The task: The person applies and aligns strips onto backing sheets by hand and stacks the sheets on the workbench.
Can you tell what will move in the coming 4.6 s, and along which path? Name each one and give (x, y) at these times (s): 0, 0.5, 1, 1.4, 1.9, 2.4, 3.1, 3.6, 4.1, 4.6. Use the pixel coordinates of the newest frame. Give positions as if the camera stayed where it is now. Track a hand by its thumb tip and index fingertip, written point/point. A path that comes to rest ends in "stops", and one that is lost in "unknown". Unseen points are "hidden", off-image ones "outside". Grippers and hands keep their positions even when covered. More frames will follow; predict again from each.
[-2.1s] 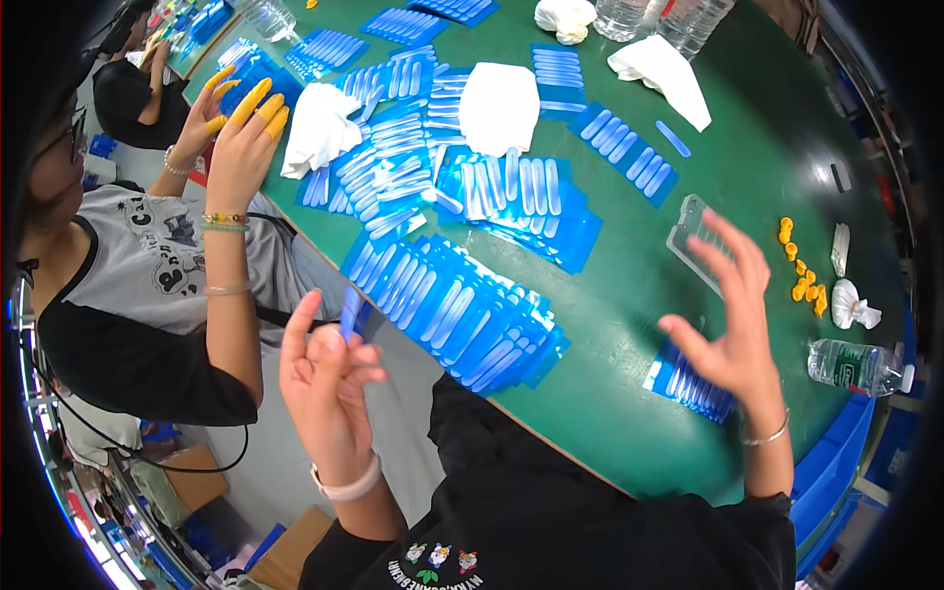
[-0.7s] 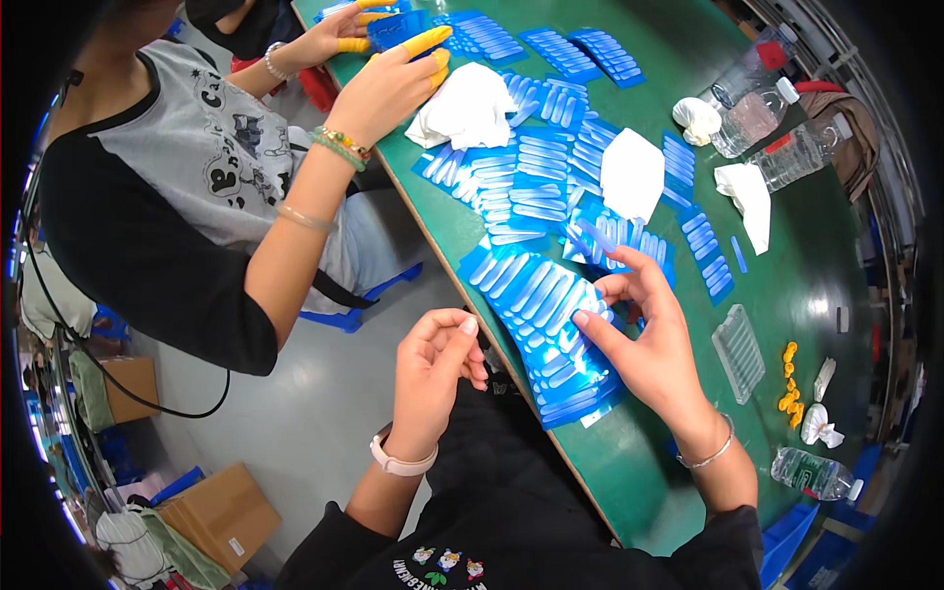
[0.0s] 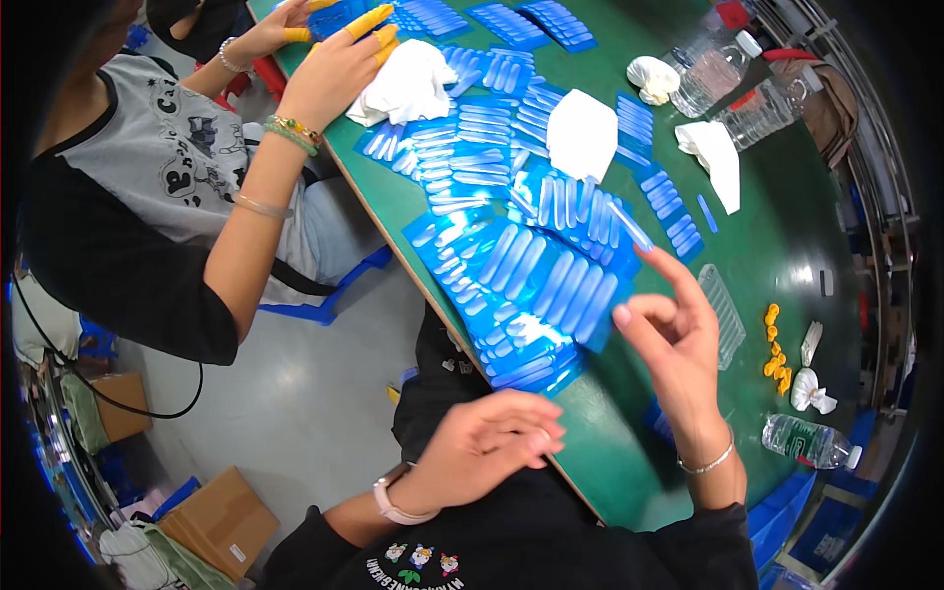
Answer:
blue adhesive strip: (630, 226) (691, 384) (629, 445) (628, 453) (630, 458) (627, 461) (609, 452) hidden hidden hidden
blue backing sheet with strips: (549, 280) (602, 395) (605, 423) (605, 436) (605, 447) (603, 445) (586, 437) (478, 401) (453, 384) (423, 370)
left hand: (536, 432)/(549, 405) (579, 400)/(602, 382) (598, 438)/(614, 422) (605, 453)/(615, 429) (608, 467)/(619, 429) (606, 468)/(617, 434) (600, 462)/(613, 440) (486, 424)/(491, 398) (428, 405)/(446, 370) (394, 391)/(410, 357)
right hand: (616, 318)/(639, 253) (657, 453)/(697, 402) (642, 450)/(654, 445) (646, 454)/(657, 452) (633, 463)/(662, 459) (643, 458)/(651, 449) (630, 452)/(637, 450) (554, 246)/(570, 243) (503, 227)/(517, 222) (499, 209)/(504, 199)

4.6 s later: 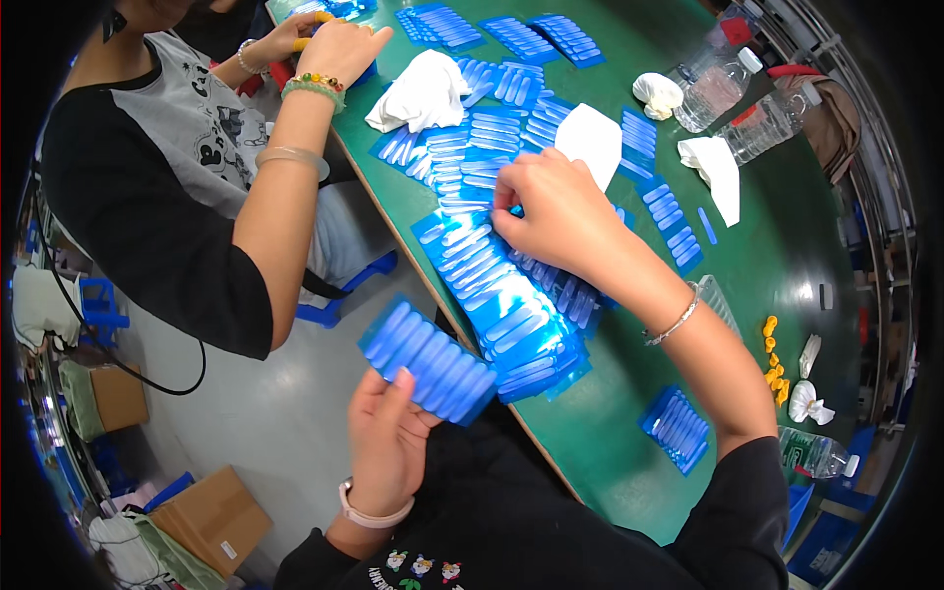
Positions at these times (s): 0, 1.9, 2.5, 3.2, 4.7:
blue backing sheet with strips: (428, 363) (623, 433) (618, 429) (624, 418) (619, 440)
blue adhesive strip with white back: hidden (691, 361) (659, 406) hidden (621, 403)
left hand: (400, 375)/(418, 346) (607, 451)/(614, 427) (601, 434)/(622, 422) (607, 439)/(616, 431) (610, 413)/(608, 405)
right hand: (508, 213)/(513, 205) (648, 437)/(735, 351) (654, 421)/(676, 367) (657, 431)/(667, 416) (651, 449)/(648, 444)

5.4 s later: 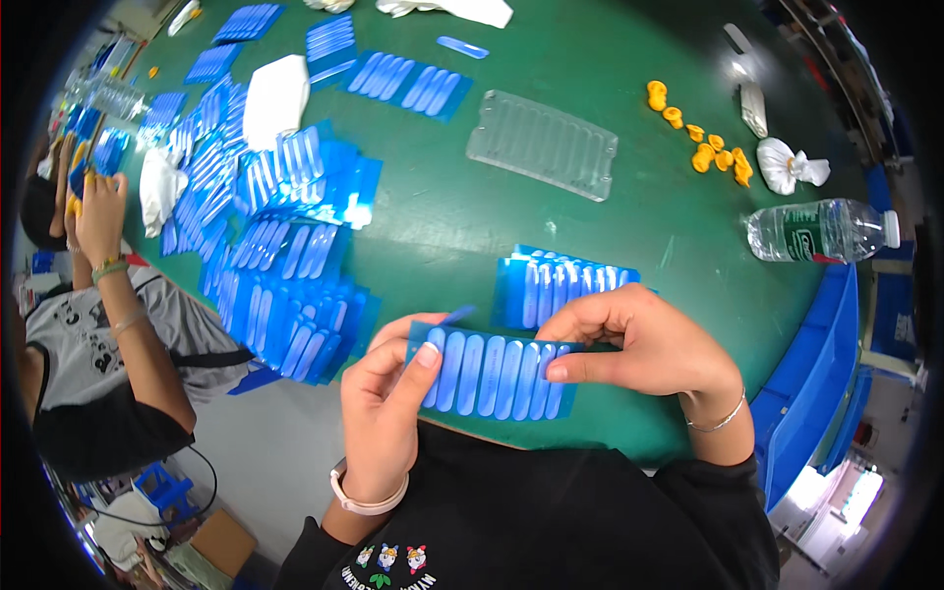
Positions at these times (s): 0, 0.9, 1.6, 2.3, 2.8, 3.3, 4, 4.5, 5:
blue backing sheet with strips: (491, 375) (594, 293) (572, 301) hidden hidden hidden hidden hidden hidden
stack of blue strip sheets: (563, 289) (563, 289) (575, 298) (571, 349) (602, 357) (581, 382) (563, 397) (415, 369) (193, 375)
blue adhesive strip with white back: (456, 316) (473, 253) (538, 207) (586, 275) (604, 324) (585, 341) (591, 373) (379, 252) hidden
left hand: (432, 353)/(441, 346) (500, 341)/(476, 288) (545, 347)/(539, 261) (555, 361)/(558, 334) (558, 385)/(589, 342) (544, 399)/(571, 380) (536, 403)/(565, 344) (390, 365)/(290, 235) (207, 371)/(143, 279)
right hand: (550, 376)/(535, 355) (647, 336)/(649, 316) (605, 322)/(615, 267) (611, 373)/(601, 334) (604, 406)/(637, 331) (598, 402)/(602, 370) (592, 406)/(592, 382) (496, 363)/(469, 323) (270, 366)/(270, 308)

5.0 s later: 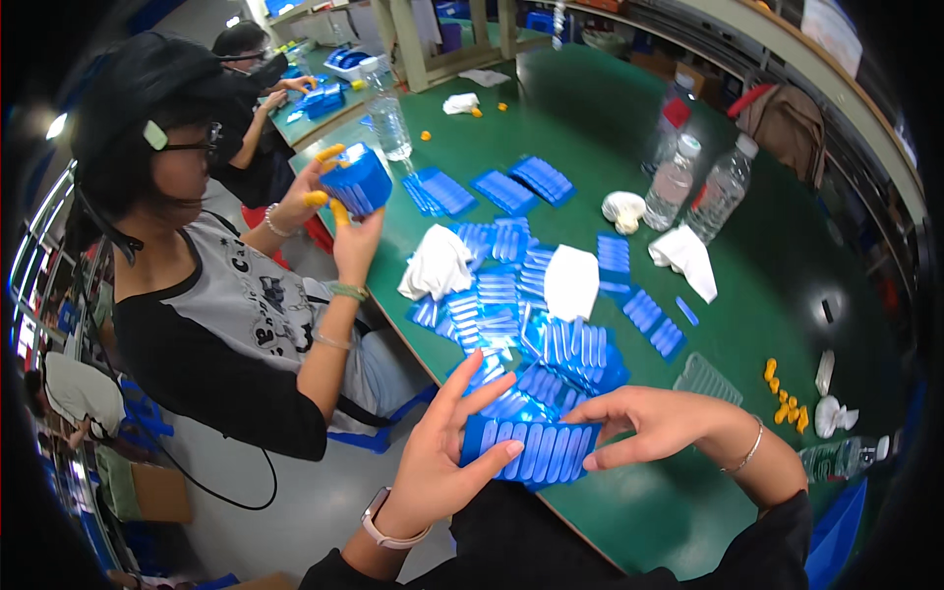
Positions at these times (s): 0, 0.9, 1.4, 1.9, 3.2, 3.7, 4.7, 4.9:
stack of blue strip sheets: (531, 450) (518, 126) (543, 183) stops
blue adhesive strip with white back: hidden hidden hidden hidden hidden hidden (609, 489) (646, 413)
left hand: (523, 449)/(481, 355) (463, 354)/(413, 324) (468, 355)/(416, 325) (464, 356)/(414, 323) (462, 356)/(416, 321) (467, 448)/(464, 381) (623, 503)/(584, 410) (522, 467)/(486, 398)
right hand: (583, 465)/(557, 428) (540, 134)/(536, 134) (558, 186)/(569, 179) (534, 194)/(544, 163) (524, 165)/(549, 139) (605, 408)/(604, 372) (604, 514)/(610, 490) (601, 476)/(634, 422)

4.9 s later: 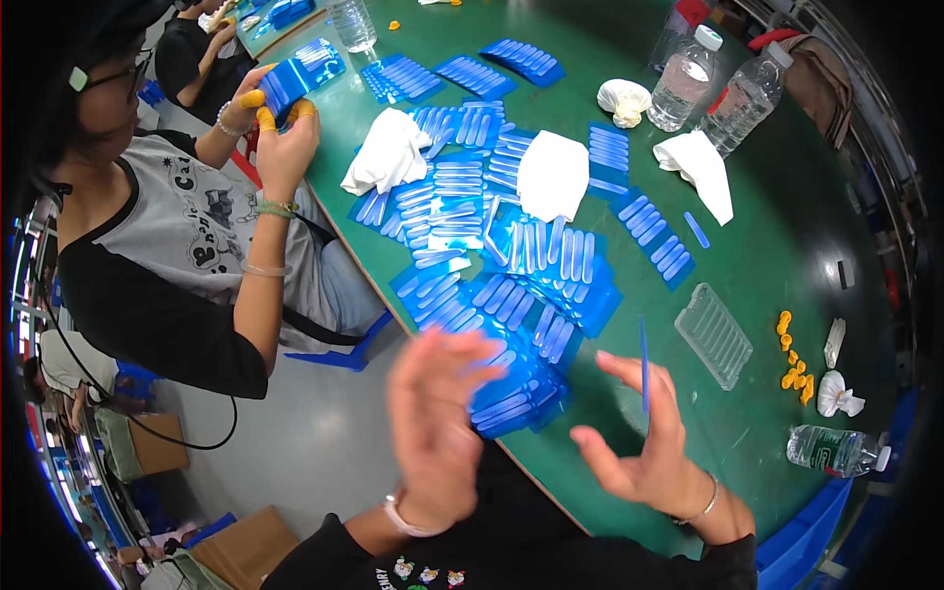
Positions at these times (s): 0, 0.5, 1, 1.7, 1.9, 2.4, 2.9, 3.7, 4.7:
blue adhesive strip with white back: (645, 364) (557, 313) (632, 372) (626, 332) (624, 320) (617, 286) (720, 302) (757, 321) (650, 414)
partly filled blue strip sheet: (527, 317) (526, 315) (579, 359) (714, 451) stops
blue backing sheet with strips: hidden (469, 350) (469, 350) (476, 349) (475, 345) (540, 350) (625, 396) stops
blue backing sheet with strips: hidden hidden hidden hidden hidden (451, 323) (484, 349) (684, 376) (637, 375)
blue backing sheet with strips: hidden hidden hidden hidden hidden hidden hidden (467, 336) (525, 410)
left hand: (455, 437)/(424, 324) (418, 323)/(383, 295) (426, 339)/(382, 299) (445, 357)/(377, 296) (460, 376)/(391, 304) (457, 374)/(400, 305) (489, 393)/(402, 307) (459, 358)/(411, 300) (472, 428)/(425, 316)
right hand: (577, 438)/(628, 380) (584, 373)/(561, 317) (634, 397)/(629, 375) (548, 390)/(594, 289) (505, 363)/(533, 255) (580, 384)/(631, 291) (635, 387)/(706, 307) (725, 392)/(766, 334) (593, 489)/(666, 399)

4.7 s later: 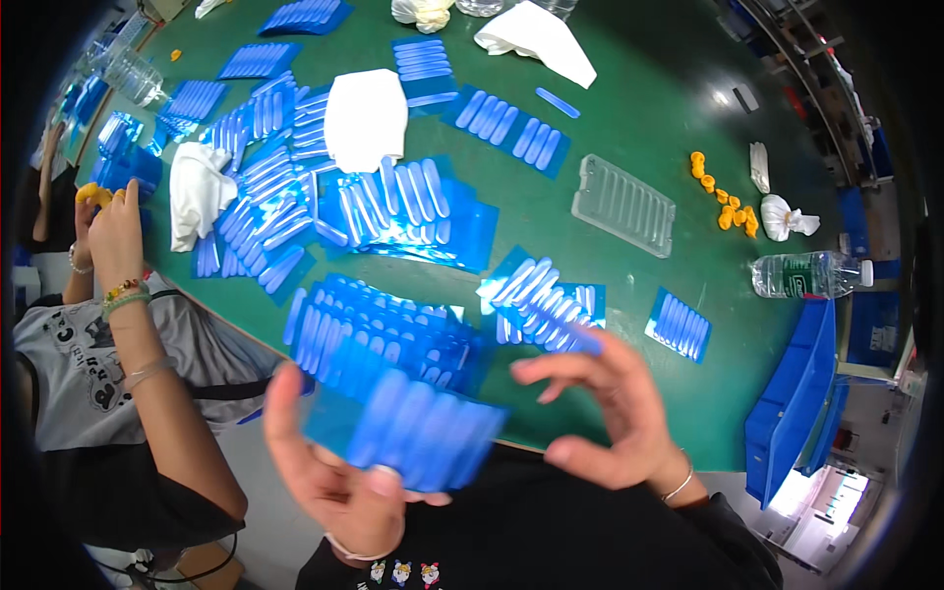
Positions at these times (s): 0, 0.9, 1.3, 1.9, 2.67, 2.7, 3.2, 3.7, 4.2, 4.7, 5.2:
blue adhesive strip with white back: (577, 336) (631, 247) (440, 308) (428, 264) (400, 257) (400, 255) (508, 255) (622, 321) (642, 341) (652, 339) (650, 345)
blue backing sheet with strips: (410, 423) (553, 309) (532, 300) stops
blue backing sheet with strips: hidden (363, 362) (362, 354) (369, 353) (372, 353) (372, 352) (461, 346) (562, 385) (594, 376) (611, 378) (617, 384)
left hand: (373, 460)/(280, 356) (338, 376)/(357, 410) (351, 384)/(351, 389) (350, 377)/(352, 383) (384, 380)/(332, 374) (386, 379)/(334, 374) (440, 462)/(458, 439) (556, 405)/(562, 381) (602, 400)/(596, 378) (611, 401)/(607, 376) (617, 409)/(615, 379)
right hand: (555, 440)/(587, 314) (599, 312)/(637, 249) (432, 400)/(445, 304) (431, 358)/(442, 265) (419, 355)/(423, 254) (418, 353)/(422, 253) (511, 339)/(526, 255) (607, 387)/(632, 320) (629, 397)/(655, 336) (638, 401)/(661, 339) (641, 397)/(657, 345)

